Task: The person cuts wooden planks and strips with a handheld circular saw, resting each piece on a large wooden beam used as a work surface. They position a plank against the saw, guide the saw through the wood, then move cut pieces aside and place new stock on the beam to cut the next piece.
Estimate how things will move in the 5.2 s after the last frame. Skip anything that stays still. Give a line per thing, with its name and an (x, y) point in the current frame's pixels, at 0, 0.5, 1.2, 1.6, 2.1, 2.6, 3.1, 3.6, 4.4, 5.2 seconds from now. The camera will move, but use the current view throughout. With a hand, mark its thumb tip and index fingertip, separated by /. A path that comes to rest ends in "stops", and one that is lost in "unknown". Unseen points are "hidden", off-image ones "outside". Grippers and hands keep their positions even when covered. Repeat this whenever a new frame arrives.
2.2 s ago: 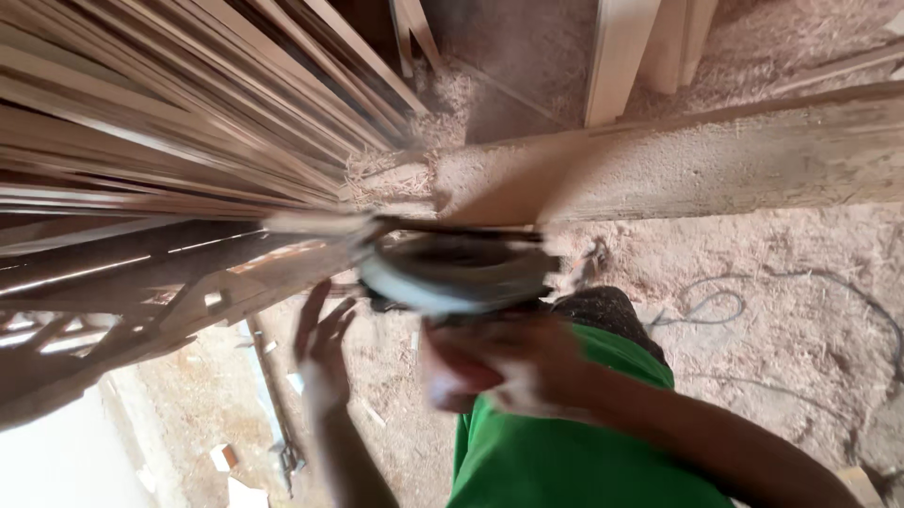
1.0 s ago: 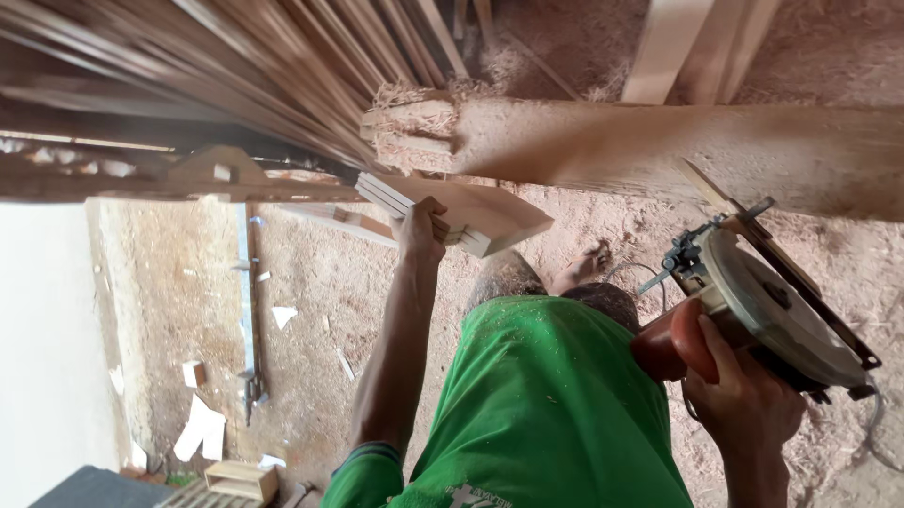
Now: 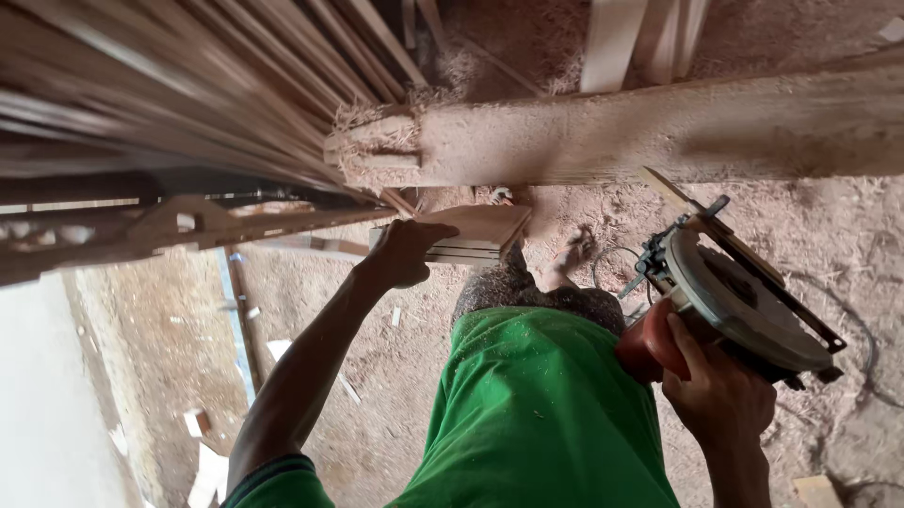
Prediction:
circular saw with red handle: (713, 308) (710, 286) (588, 216) (537, 230) (535, 228) (498, 219) (451, 224) (424, 232) (370, 239) (642, 165)
short wooden board with notched ends: (459, 233) (442, 195) (437, 197) (426, 189) stops
left hand: (417, 260)/(456, 229) (403, 219)/(438, 188) (415, 207)/(429, 180) (458, 241)/(425, 215) (452, 234)/(432, 204) (419, 234)/(413, 207) (378, 235)/(374, 214) (356, 240)/(353, 223) (310, 245)/(305, 233) (690, 208)/(729, 147)
right hand: (674, 358)/(671, 318) (661, 336)/(661, 293) (583, 276)/(571, 231) (539, 282)/(517, 242) (545, 274)/(535, 249) (509, 267)/(510, 249) (463, 267)/(458, 254) (407, 268)/(393, 255) (357, 282)/(330, 250) (622, 228)/(623, 195)

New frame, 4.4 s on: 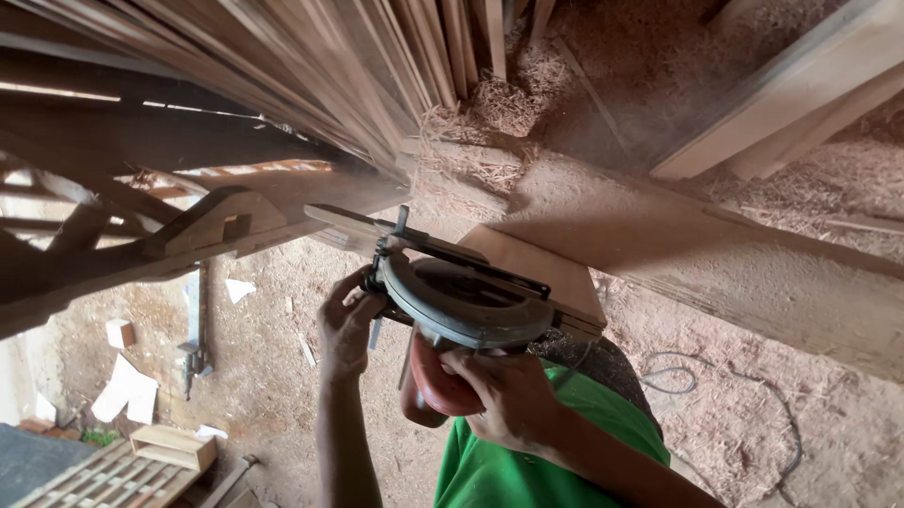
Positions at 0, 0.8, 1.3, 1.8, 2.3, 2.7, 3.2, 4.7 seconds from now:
circular saw with red handle: (455, 313) (796, 375) (806, 388) (762, 264) (797, 275) stops
short wooden board with notched ends: (534, 275) (534, 275) (534, 275) (534, 275) (534, 275) (523, 280) (554, 302) (413, 441)
left hand: (380, 295)/(369, 269) (858, 469)/outside (808, 429)/(896, 436) (502, 305)/(501, 289) (482, 273)/(475, 246) (519, 254)/(529, 252) (615, 337)/(575, 317) (407, 387)/(426, 365)
right hand: (459, 399)/(442, 361) (756, 430)/(782, 411) (739, 445)/(761, 430) (747, 299)/(754, 269) (817, 319)/(822, 276) (563, 331)/(562, 283) (610, 359)/(606, 325) outside/(417, 495)

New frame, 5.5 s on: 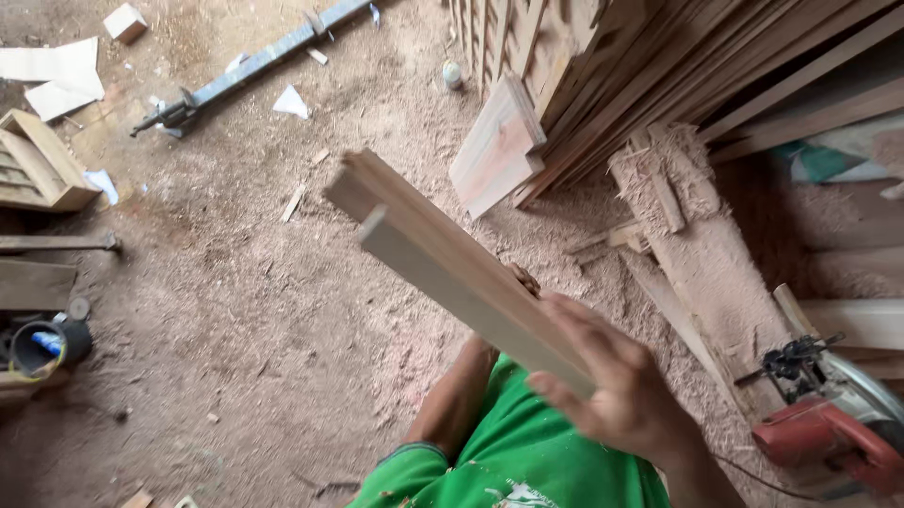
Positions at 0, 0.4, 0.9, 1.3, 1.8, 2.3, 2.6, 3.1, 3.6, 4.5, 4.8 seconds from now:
circular saw with red handle: (836, 416) (836, 416) (836, 416) (836, 416) (836, 416) (836, 416) (836, 416) (836, 416) (843, 423) (815, 439) (803, 421)
short wooden board with notched ends: (459, 275) (549, 318) (606, 351) (654, 340) (692, 303) (701, 282) (710, 283) (760, 292) (764, 296) (740, 268) (740, 268)
left hand: (511, 266)/(532, 268) (537, 270)/(556, 278) (541, 285)/(562, 295) (594, 266)/(621, 281) (660, 217)/(678, 232) (670, 192)/(694, 211) (669, 197)/(682, 207) (761, 301)/(764, 270) (776, 327)/(787, 299) (747, 347)/(717, 291) (724, 344)/(719, 290)
right hand: (541, 373)/(557, 297) (597, 396)/(632, 338) (629, 433)/(657, 399) (644, 412)/(669, 391) (699, 356)/(738, 339) (705, 330)/(738, 310) (740, 331)/(788, 313) (852, 456)/(880, 461) (841, 455)/(850, 436) (816, 507)/(838, 480) (810, 492)/(829, 463)

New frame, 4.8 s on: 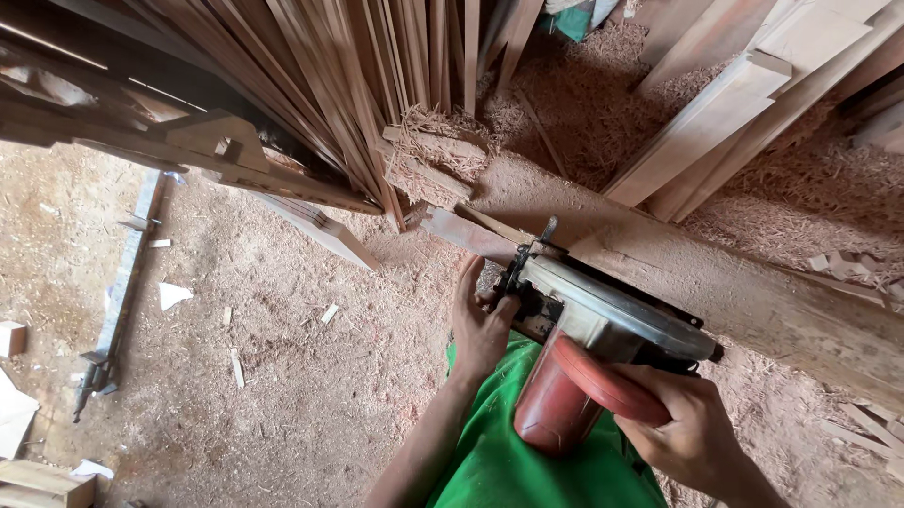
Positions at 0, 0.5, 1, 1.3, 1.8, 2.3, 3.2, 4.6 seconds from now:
circular saw with red handle: (596, 327) (584, 328) (539, 310) (510, 300) (476, 286) (453, 280) (382, 263) (560, 333)
left hand: (510, 302)/(482, 256) (500, 300)/(483, 259) (461, 284)/(461, 253) (436, 273)/(436, 244) (403, 261)/(404, 235) (379, 254)/(381, 233) (296, 231)/(299, 203) (480, 297)/(477, 268)
right hand: (616, 402)/(614, 366) (601, 399)/(595, 365) (540, 370)/(534, 343) (507, 358)/(502, 332) (466, 348)/(462, 315) (438, 352)/(429, 310) (382, 357)/(370, 289) (565, 407)/(558, 374)

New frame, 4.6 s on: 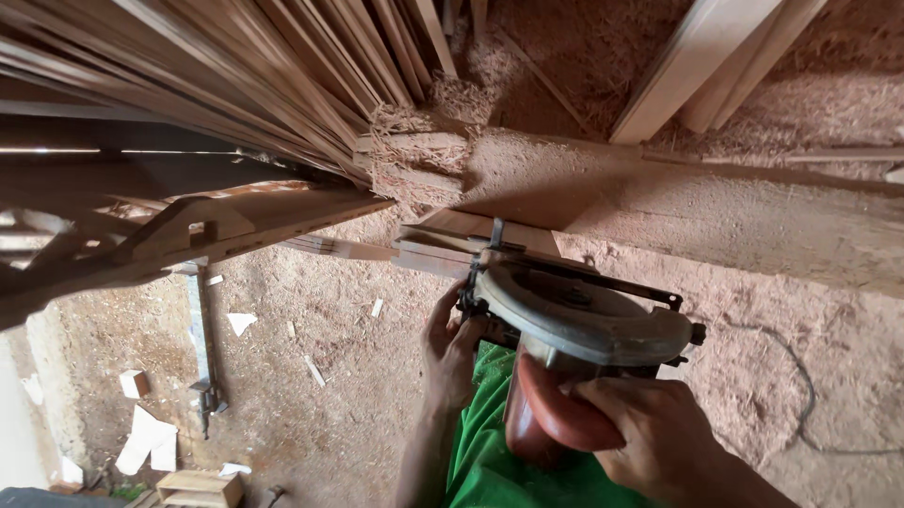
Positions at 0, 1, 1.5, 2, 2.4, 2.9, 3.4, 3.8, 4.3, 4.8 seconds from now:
circular saw with red handle: (572, 339) (532, 333) (506, 321) (455, 312) (417, 303) (328, 294) (706, 373) (774, 398) (780, 413) (785, 410)
short wooden board with notched ends: (480, 240) (480, 240) (480, 240) (480, 240) (480, 240) (480, 240) (473, 244) (467, 268) (496, 300) (495, 264)
left hand: (481, 316)/(474, 281) (447, 316)/(439, 279) (424, 310)/(415, 273) (380, 298)/(370, 268) (346, 278)/(342, 256) (252, 299)/(238, 265) (474, 228)/(428, 231) (474, 254)/(412, 256) (468, 308)/(490, 278) (494, 269)/(529, 249)
right hand: (587, 425)/(572, 394) (560, 427)/(541, 389) (540, 410)/(522, 376) (478, 389)/(456, 358) (437, 389)/(414, 348) (345, 372)/(322, 336) (678, 416)/(673, 398) (741, 432)/(748, 406) (746, 439)/(757, 416) (742, 441)/(748, 412)

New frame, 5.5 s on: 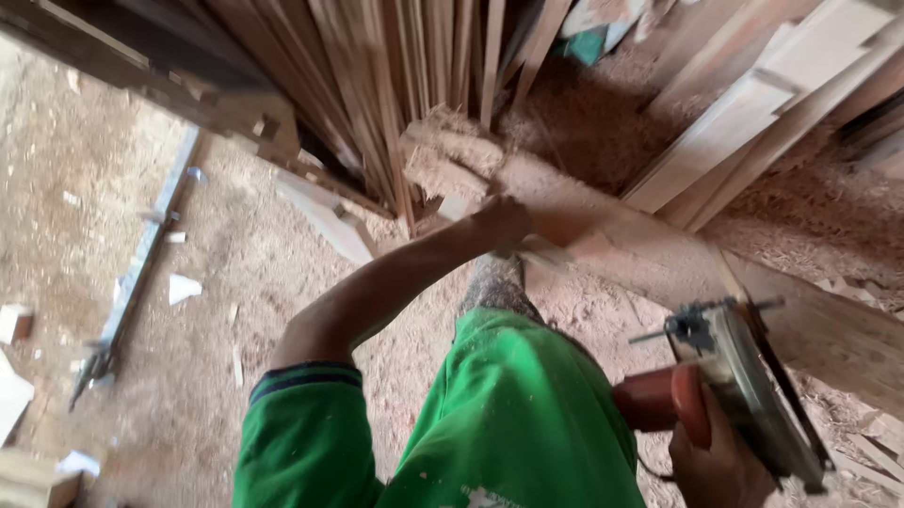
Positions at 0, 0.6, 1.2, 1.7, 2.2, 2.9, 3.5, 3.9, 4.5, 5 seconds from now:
circular saw with red handle: (723, 395) hidden hidden (686, 335) (611, 309) (593, 297) (542, 270) (512, 265) (485, 264) (462, 258)
left hand: (507, 248)/(519, 234) (505, 235)/(542, 210) (515, 246)/(538, 227) (506, 213)/(509, 214) (539, 281)/(523, 250) (519, 280)/(515, 250) (471, 259)/(475, 236) (444, 248)/(449, 228) (424, 235)/(425, 227) (402, 227)/(406, 219)

